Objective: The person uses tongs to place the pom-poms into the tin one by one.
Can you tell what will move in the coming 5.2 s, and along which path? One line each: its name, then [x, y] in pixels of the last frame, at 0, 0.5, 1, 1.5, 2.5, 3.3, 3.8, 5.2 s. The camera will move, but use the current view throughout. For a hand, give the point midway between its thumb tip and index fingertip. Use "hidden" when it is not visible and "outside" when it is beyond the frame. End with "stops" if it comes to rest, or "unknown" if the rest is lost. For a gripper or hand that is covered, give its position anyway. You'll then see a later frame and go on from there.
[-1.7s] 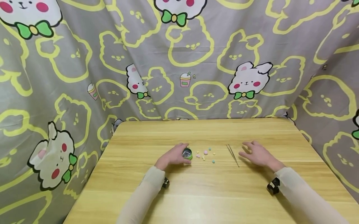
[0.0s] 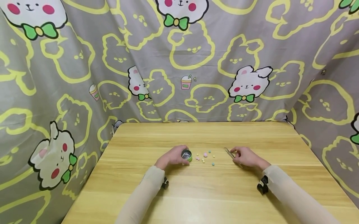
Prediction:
metal tweezers: [232, 156] [234, 155] [235, 154] [236, 154] [227, 154] [225, 154] stops
right hand: [233, 157] [235, 156] [237, 158] [237, 156] [228, 156] [225, 156] [224, 156] [222, 157]

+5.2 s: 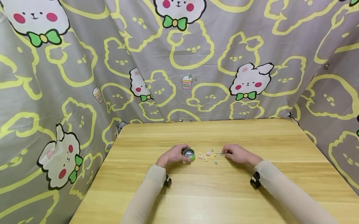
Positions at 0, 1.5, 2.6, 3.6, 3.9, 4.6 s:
metal tweezers: [225, 153] [211, 146] [200, 148] [221, 145] [222, 146] [222, 148]
small yellow pom-pom: [216, 155] [201, 148] [191, 151] hidden hidden hidden
right hand: [224, 156] [210, 148] [200, 150] [221, 147] [222, 148] [222, 150]

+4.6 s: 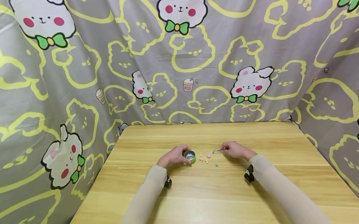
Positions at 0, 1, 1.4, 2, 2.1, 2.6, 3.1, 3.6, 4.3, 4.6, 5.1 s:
metal tweezers: [223, 150] [220, 149] [215, 147] [206, 148] [205, 148] [202, 149] [202, 148] [213, 148] [224, 156] [225, 159] [226, 161]
small teal pom-pom: [213, 152] [211, 151] [205, 149] [197, 150] [195, 150] [192, 152] hidden hidden hidden hidden hidden
right hand: [223, 152] [220, 151] [214, 149] [206, 150] [205, 150] [201, 151] [201, 150] [213, 150] [225, 158] [226, 162] [225, 164]

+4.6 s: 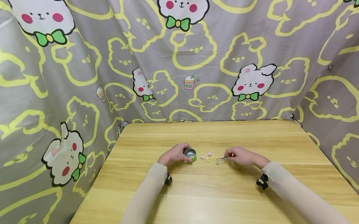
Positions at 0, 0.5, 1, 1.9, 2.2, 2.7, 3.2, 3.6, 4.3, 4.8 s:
metal tweezers: [226, 157] [227, 160] [227, 160] [229, 158] [229, 161] [228, 158] [224, 151] [218, 146] [205, 145] [200, 147]
small teal pom-pom: [217, 163] [217, 163] [218, 164] [220, 163] [219, 163] [218, 161] [214, 154] [208, 148] [195, 148] [191, 151]
right hand: [226, 161] [226, 163] [228, 163] [230, 160] [230, 162] [229, 160] [225, 153] [218, 148] [206, 147] [201, 150]

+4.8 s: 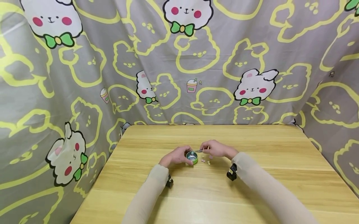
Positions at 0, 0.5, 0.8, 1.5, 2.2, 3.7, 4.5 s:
metal tweezers: [202, 151] [202, 149] [209, 148] [221, 152] stops
right hand: [202, 153] [202, 151] [209, 150] [220, 154] stops

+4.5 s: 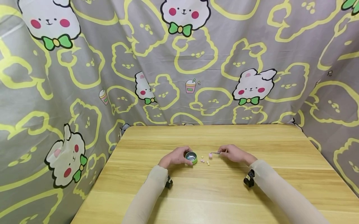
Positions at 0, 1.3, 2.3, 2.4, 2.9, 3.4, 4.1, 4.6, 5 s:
metal tweezers: [220, 152] [203, 151] [205, 151] [208, 152] [217, 157] stops
large pink pom-pom: [211, 155] [194, 153] [191, 157] stops
right hand: [221, 155] [204, 152] [205, 153] [207, 154] [217, 159] stops

